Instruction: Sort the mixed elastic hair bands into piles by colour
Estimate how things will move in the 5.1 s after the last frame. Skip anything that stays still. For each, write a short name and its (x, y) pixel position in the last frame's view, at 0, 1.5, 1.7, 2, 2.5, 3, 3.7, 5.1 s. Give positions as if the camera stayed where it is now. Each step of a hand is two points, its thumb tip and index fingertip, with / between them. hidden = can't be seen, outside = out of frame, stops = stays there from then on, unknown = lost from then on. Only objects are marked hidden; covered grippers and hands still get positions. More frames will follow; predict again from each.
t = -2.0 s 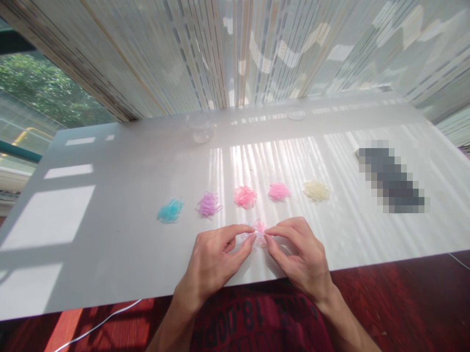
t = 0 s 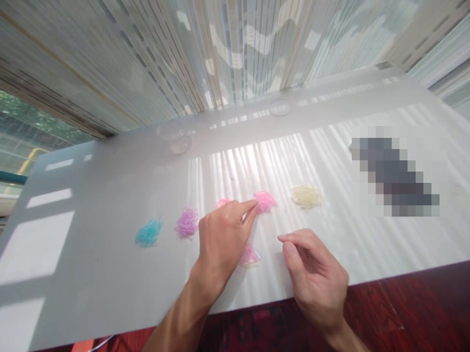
coral elastic hair band: hidden hidden hidden hidden (244, 251) (223, 229) (223, 207) hidden
left hand: (250, 208)/(254, 206) (236, 261)/(241, 251) (241, 255)/(248, 250) (244, 252)/(250, 254) (234, 255)/(240, 254) (215, 236)/(219, 232) (214, 215)/(218, 211) (216, 261)/(220, 258)
right hand: (285, 244)/(278, 243) (256, 258)/(253, 259) (258, 259)/(254, 254) (259, 255)/(255, 254) (256, 257)/(252, 254) (252, 245)/(247, 242) (257, 236)/(254, 239) (258, 249)/(251, 248)

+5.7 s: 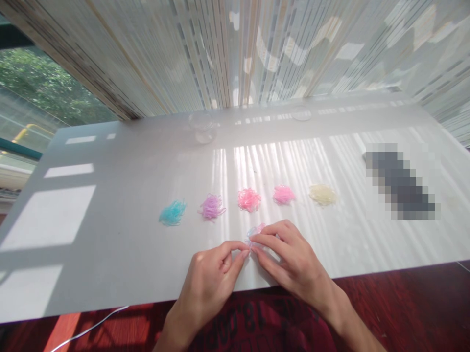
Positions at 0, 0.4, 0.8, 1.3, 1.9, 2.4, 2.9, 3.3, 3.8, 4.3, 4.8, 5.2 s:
pink elastic hair band: hidden (250, 248) (251, 246) (248, 243) (262, 203) (282, 193) (281, 194) (284, 189) hidden hidden hidden hidden
pink elastic hair band: hidden hidden hidden hidden hidden hidden hidden hidden hidden (277, 228) (256, 211) (249, 203)
left hand: (242, 252)/(245, 254) (244, 252)/(245, 255) (243, 251)/(245, 251) (240, 246)/(243, 246) (253, 210)/(255, 208) (272, 197)/(276, 195) (270, 197)/(274, 195) (274, 194)/(278, 193) (271, 227)/(272, 218) (267, 231)/(273, 230) (248, 215)/(251, 214) (239, 208)/(242, 206)
right hand: (259, 249)/(249, 241) (259, 247)/(253, 246) (261, 245)/(256, 244) (270, 241)/(265, 240) (286, 232)/(283, 230) (292, 229)/(288, 228) stops

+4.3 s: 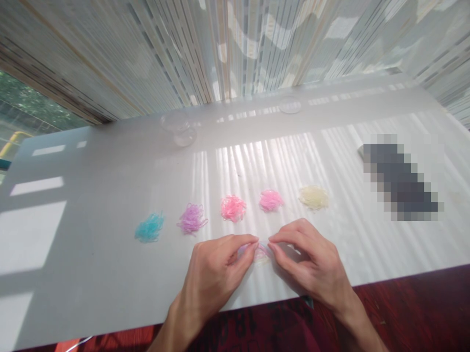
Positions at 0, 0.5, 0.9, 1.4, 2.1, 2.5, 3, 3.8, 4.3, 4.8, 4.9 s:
pink elastic hair band: (261, 242) (236, 224) (230, 214) (271, 196) (267, 198) hidden hidden hidden hidden hidden hidden
blue elastic hair band: hidden hidden hidden hidden hidden hidden hidden hidden (235, 263) (231, 256) (226, 256)
left hand: (250, 245)/(256, 244) (228, 230)/(231, 227) (219, 220)/(223, 218) (261, 202)/(266, 198) (257, 203)/(261, 199) (207, 214)/(209, 211) (175, 231)/(180, 223) (228, 255)/(229, 254) (226, 269)/(230, 264) (221, 263)/(224, 260) (216, 260)/(219, 258)
right hand: (275, 242)/(270, 243) (276, 242)/(273, 240) (275, 241)/(272, 241) (294, 227)/(293, 229) (294, 227)/(291, 231) (294, 227)/(291, 232) (287, 228)/(288, 230) (260, 261)/(251, 257) (247, 265)/(238, 258) (248, 263)/(240, 264) (251, 260)/(243, 261)

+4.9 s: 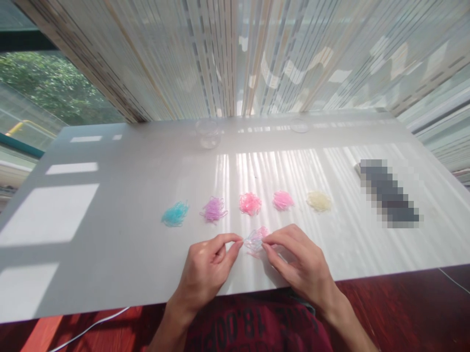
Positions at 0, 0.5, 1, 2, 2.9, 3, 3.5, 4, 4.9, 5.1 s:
blue elastic hair band: (247, 241) (203, 231) (174, 218) hidden hidden hidden hidden hidden hidden hidden
blue elastic hair band: hidden hidden hidden hidden (258, 257) (260, 256) (260, 257) (257, 260) (239, 258) (187, 230)
left hand: (238, 243)/(240, 243) (190, 235)/(194, 235) (165, 226)/(171, 220) (244, 259)/(246, 244) (251, 261)/(255, 260) (252, 262)/(256, 261) (251, 261)/(255, 264) (250, 265)/(252, 264) (226, 263)/(230, 264) (180, 237)/(183, 236)
right hand: (269, 244)/(263, 244) (276, 240)/(273, 238) (275, 239)/(273, 239) (273, 247)/(267, 246) (266, 258)/(262, 255) (266, 258)/(261, 256) (267, 261)/(264, 263) (265, 262)/(262, 263) (258, 260)/(256, 264) (276, 247)/(273, 247)

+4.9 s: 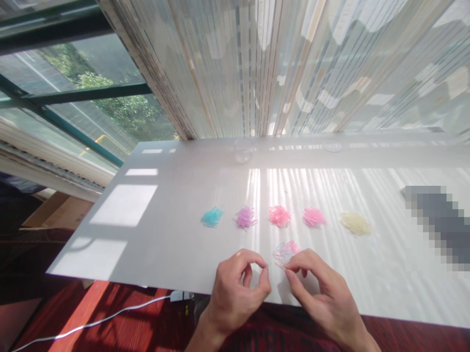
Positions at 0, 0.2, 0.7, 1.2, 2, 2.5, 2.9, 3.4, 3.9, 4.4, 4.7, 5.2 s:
blue elastic hair band: (270, 265) (224, 231) (215, 212) hidden hidden hidden hidden hidden hidden hidden hidden hidden
left hand: (258, 267)/(262, 268) (219, 236)/(220, 236) (210, 214)/(211, 215) (202, 231)/(201, 233) (203, 239)/(199, 232) (201, 234)/(195, 230) (203, 230)/(196, 227) (199, 230)/(194, 228) (206, 231)/(199, 229) (205, 230)/(198, 226) (235, 242)/(233, 237) (279, 256)/(283, 248)
right hand: (290, 269)/(288, 273) (308, 262)/(304, 260) (310, 252)/(306, 251) (310, 254)/(305, 254) (315, 253)/(307, 253) (313, 254)/(307, 254) (311, 253)/(306, 253) (312, 253)/(306, 253) (311, 252)/(306, 253) (312, 252)/(307, 252) (316, 254)/(309, 252) (313, 264)/(307, 251)

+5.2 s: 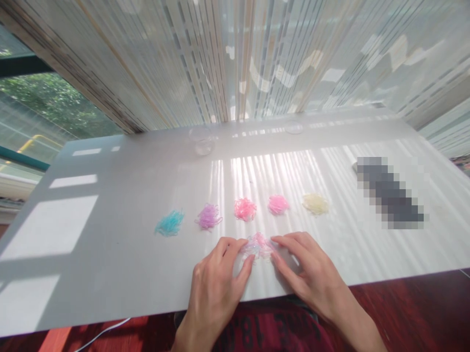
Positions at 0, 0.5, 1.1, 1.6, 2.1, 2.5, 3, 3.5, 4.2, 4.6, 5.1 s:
coral elastic hair band: hidden hidden hidden (260, 241) (258, 233) (259, 232) (266, 218) (251, 212) (243, 211) hidden hidden
left hand: (244, 253)/(248, 244) (255, 239)/(259, 235) (254, 243)/(258, 242) (251, 246)/(257, 243) (249, 238)/(253, 238) (250, 236)/(253, 237) (254, 224)/(259, 222) (241, 216)/(245, 215) (234, 216)/(237, 214) (238, 239)/(241, 233) (242, 247)/(248, 249)
right hand: (277, 254)/(271, 242) (279, 248)/(275, 251) (281, 243)/(277, 245) (269, 245)/(264, 242) (267, 235)/(264, 235) (268, 231)/(265, 231) (286, 229)/(282, 228) (287, 228)/(284, 230) (287, 230)/(284, 231) (283, 235)/(278, 234) (272, 243)/(267, 240)

